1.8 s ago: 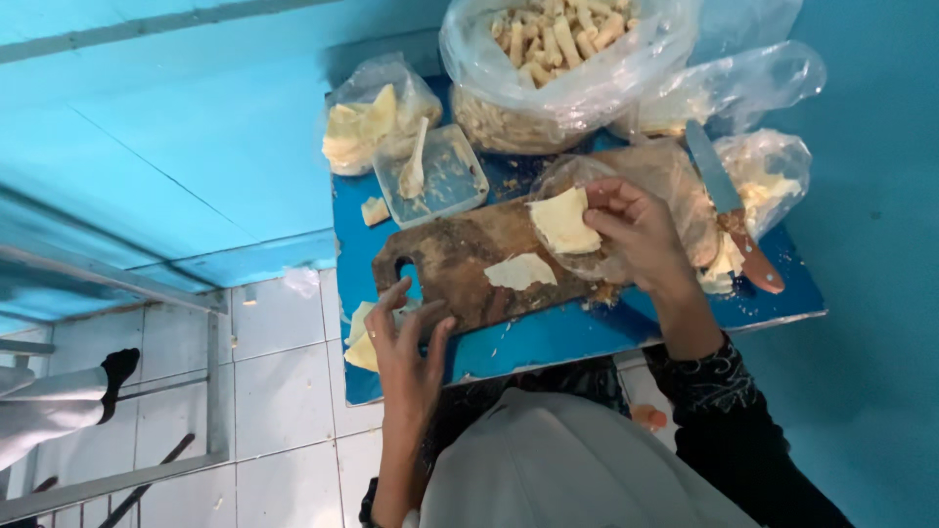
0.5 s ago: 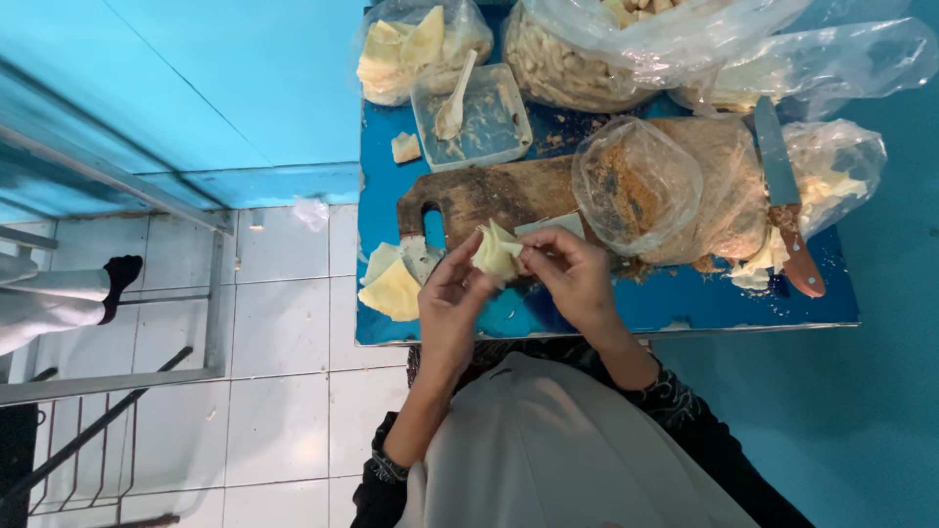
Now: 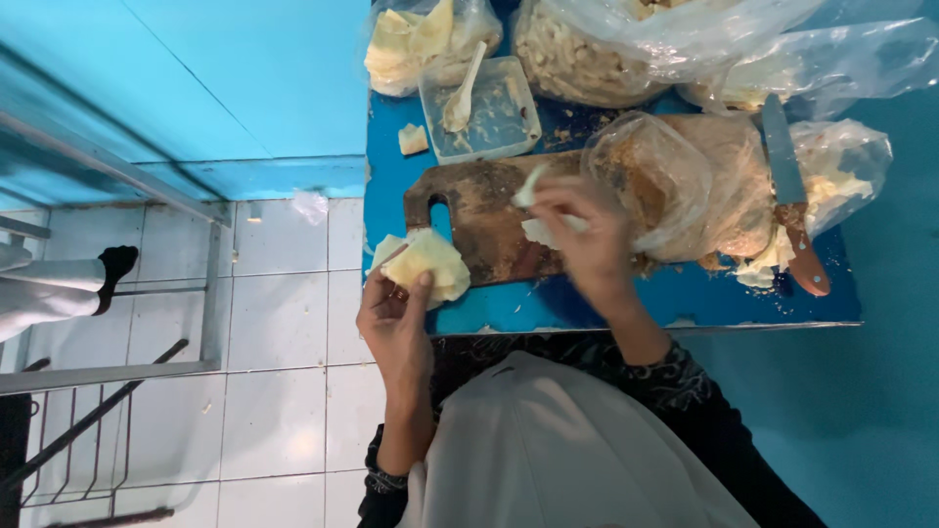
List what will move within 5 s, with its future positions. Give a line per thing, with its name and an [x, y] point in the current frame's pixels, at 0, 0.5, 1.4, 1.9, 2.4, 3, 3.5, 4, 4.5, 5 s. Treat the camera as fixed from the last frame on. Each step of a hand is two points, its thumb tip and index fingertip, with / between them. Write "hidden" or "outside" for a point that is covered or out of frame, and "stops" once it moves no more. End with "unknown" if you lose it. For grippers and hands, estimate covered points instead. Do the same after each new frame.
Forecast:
stack of pale yellow pastry wrappers: [431, 264] [459, 265] [442, 280] [439, 267] [429, 255] stops
thin translucent square wrapper: [528, 186] [479, 211] stops
pale square pastry wrapper: hidden hidden [492, 228] [516, 246] [524, 259] [490, 228] [487, 223] [486, 225] [494, 202] [491, 223]
speckled pale pastry wrapper: hidden hidden hidden hidden [493, 290] [457, 279] [464, 281] [459, 285] [470, 282] [467, 283]
left hand: [427, 275]/[409, 248] [455, 280]/[453, 255] [447, 281]/[405, 241] [457, 281]/[446, 257] [476, 278]/[474, 274] [444, 283]/[415, 271] [449, 286]/[414, 247] [443, 290]/[436, 262] [455, 287]/[448, 258] [453, 289]/[445, 258]
right hand: [540, 214]/[542, 205] [489, 282]/[490, 262] [505, 248]/[503, 238] [547, 237]/[539, 237] [541, 250]/[536, 244] [520, 247]/[510, 244] [508, 223]/[503, 219] [522, 240]/[507, 231] [505, 188]/[502, 182] [525, 239]/[508, 227]

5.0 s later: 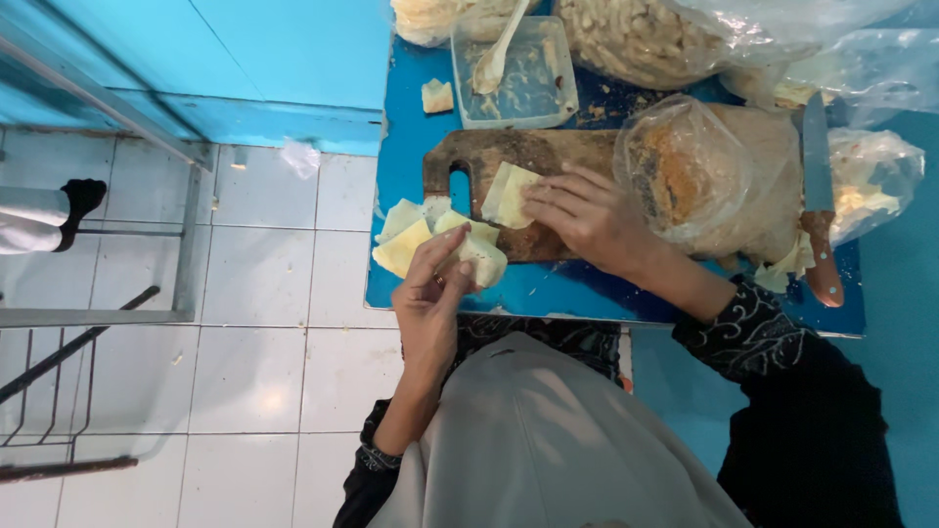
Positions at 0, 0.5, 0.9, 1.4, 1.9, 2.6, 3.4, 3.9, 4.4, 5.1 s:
stack of pale yellow pastry wrappers: [469, 226] [469, 226] [469, 226] [469, 226] [469, 226] [469, 226] [469, 226] [469, 226] [460, 241] [455, 248]
speckled pale pastry wrapper: [483, 260] [491, 260] [480, 265] [495, 257] [539, 267] [544, 255] [532, 237] [530, 226] [531, 235] [531, 235]
left hand: [468, 265]/[462, 231] [473, 266]/[470, 233] [464, 270]/[461, 236] [483, 271]/[480, 232] [513, 276]/[501, 237] [514, 266]/[496, 218] [514, 248]/[506, 198] [507, 246]/[513, 200] [442, 258]/[440, 236] [454, 272]/[459, 262]
right hand: [546, 218]/[530, 205] [534, 231]/[528, 215] [530, 214]/[527, 211] [537, 228]/[533, 212] [547, 285]/[549, 218] [563, 259]/[581, 195] [553, 237]/[569, 176] [541, 222]/[535, 177] [533, 228]/[531, 205] [494, 266]/[487, 246]

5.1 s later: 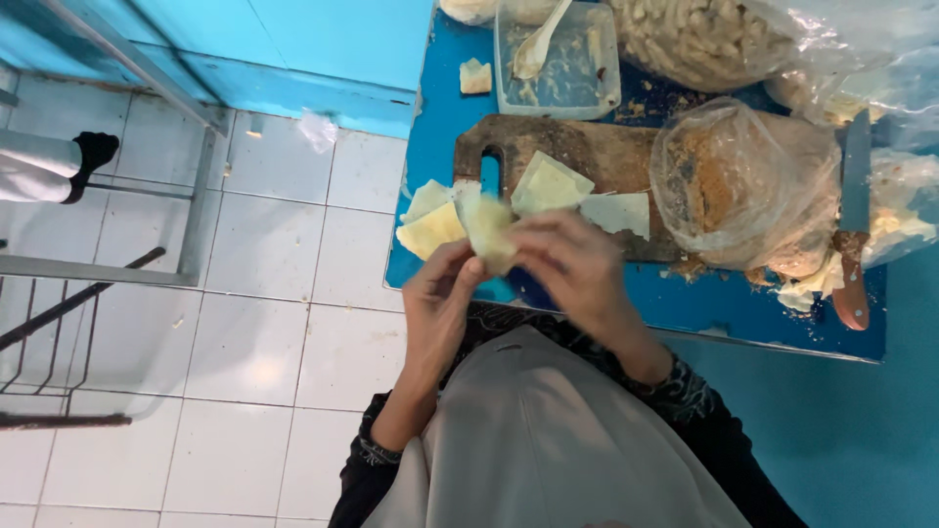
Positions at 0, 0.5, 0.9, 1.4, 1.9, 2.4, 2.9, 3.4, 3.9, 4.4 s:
stack of pale yellow pastry wrappers: [490, 235] [487, 239] [495, 243] [453, 227] [442, 232] stops
yellow spring roll wrapper: hidden hidden [517, 246] [548, 222] [627, 235] [605, 240] [548, 212] [554, 221] [559, 227] [561, 227]
left hand: [477, 260]/[482, 250] [493, 265]/[488, 255] [501, 266]/[486, 269] [443, 244]/[428, 209] [533, 239]/[524, 232] [523, 222]/[519, 219] [512, 237]/[516, 219] [540, 252]/[544, 217] [566, 261]/[548, 221] [566, 258]/[548, 220]
right hand: [520, 257]/[516, 236] [517, 261]/[518, 250] [529, 259]/[528, 248] [569, 249]/[564, 235] [661, 240]/[662, 229] [638, 236]/[637, 221] [567, 244]/[565, 230] [560, 264]/[563, 237] [556, 123]/[542, 100] [563, 133]/[564, 107]

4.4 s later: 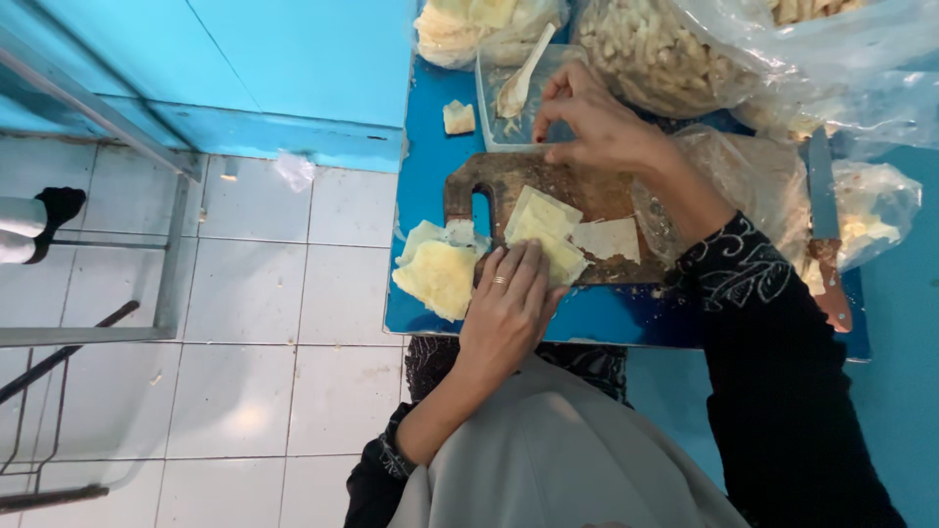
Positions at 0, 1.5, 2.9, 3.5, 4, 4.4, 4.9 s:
left hand: [562, 287]/[541, 251] [558, 288]/[536, 260] [559, 284]/[537, 259] [559, 287]/[539, 257] [555, 290]/[537, 260] [532, 282]/[521, 260] [509, 278]/[495, 268]
right hand: [545, 164]/[544, 139] [573, 244]/[538, 229] [537, 148]/[500, 135] [566, 216]/[538, 213] [641, 259]/[611, 240] [698, 234]/[689, 193] [707, 235]/[695, 203]

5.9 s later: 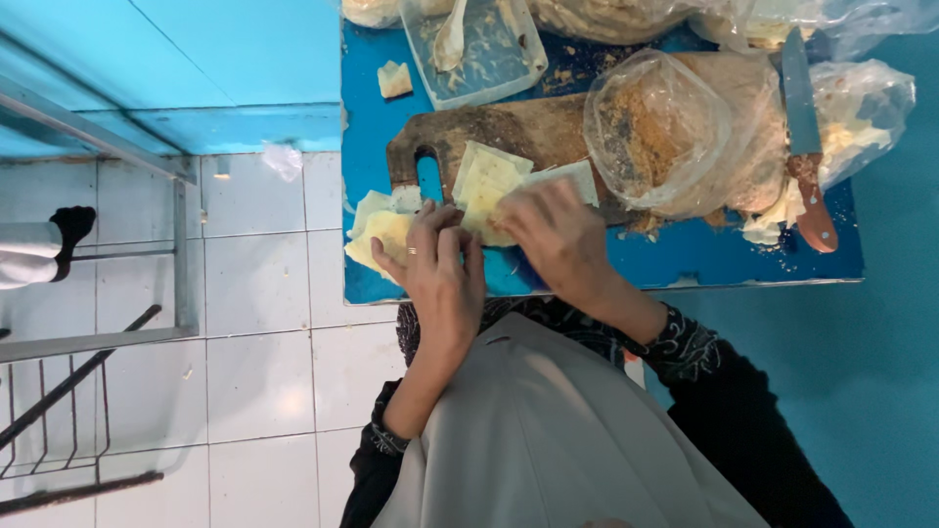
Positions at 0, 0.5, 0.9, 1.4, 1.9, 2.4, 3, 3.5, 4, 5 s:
yellow spring roll wrapper: [493, 219] [499, 217] [501, 219] [502, 218] [494, 216] [493, 209] [492, 201] [490, 196] [484, 177] [509, 183]
left hand: [473, 235]/[466, 241] [475, 237]/[466, 237] [486, 239]/[481, 229] [486, 239]/[474, 217] [482, 245]/[481, 230] [483, 220]/[468, 211] [477, 209]/[466, 207] [468, 209]/[464, 203] [473, 209]/[447, 189] [502, 216]/[484, 186]
right hand: [503, 223]/[506, 205] [529, 223]/[543, 217] [528, 221]/[540, 208] [530, 219]/[541, 208] [519, 237]/[507, 217] [508, 209]/[511, 198] [506, 198]/[517, 193] [502, 195]/[508, 186] [484, 150]/[516, 141] [523, 186]/[508, 181]

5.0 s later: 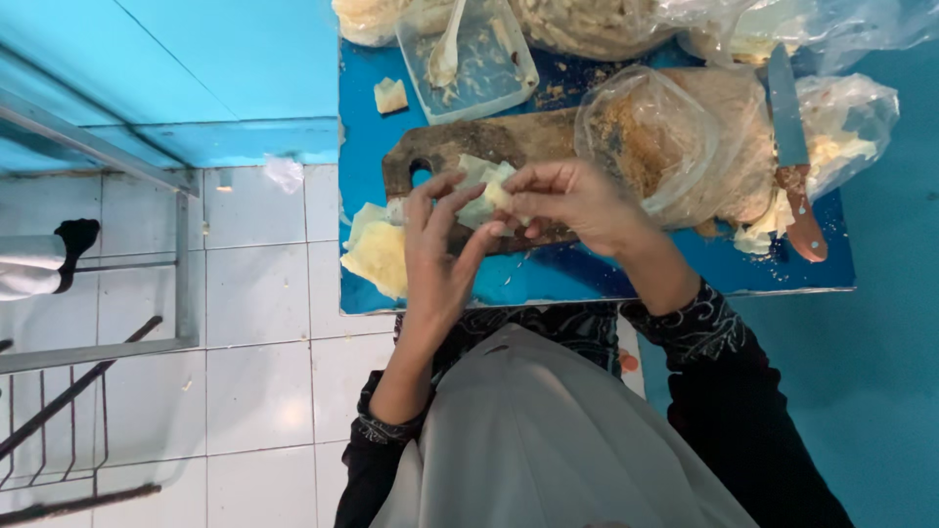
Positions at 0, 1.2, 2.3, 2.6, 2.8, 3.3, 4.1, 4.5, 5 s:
pale square pastry wrapper: [477, 185] [477, 185] [483, 196] [492, 185] [479, 202] [470, 193] [459, 185] [472, 177] [508, 213]
left hand: [495, 227]/[477, 198] [467, 228]/[457, 215] [448, 235]/[444, 220] [456, 228]/[434, 195] [453, 228]/[434, 197] [475, 241]/[463, 220] [490, 247]/[473, 240] stops

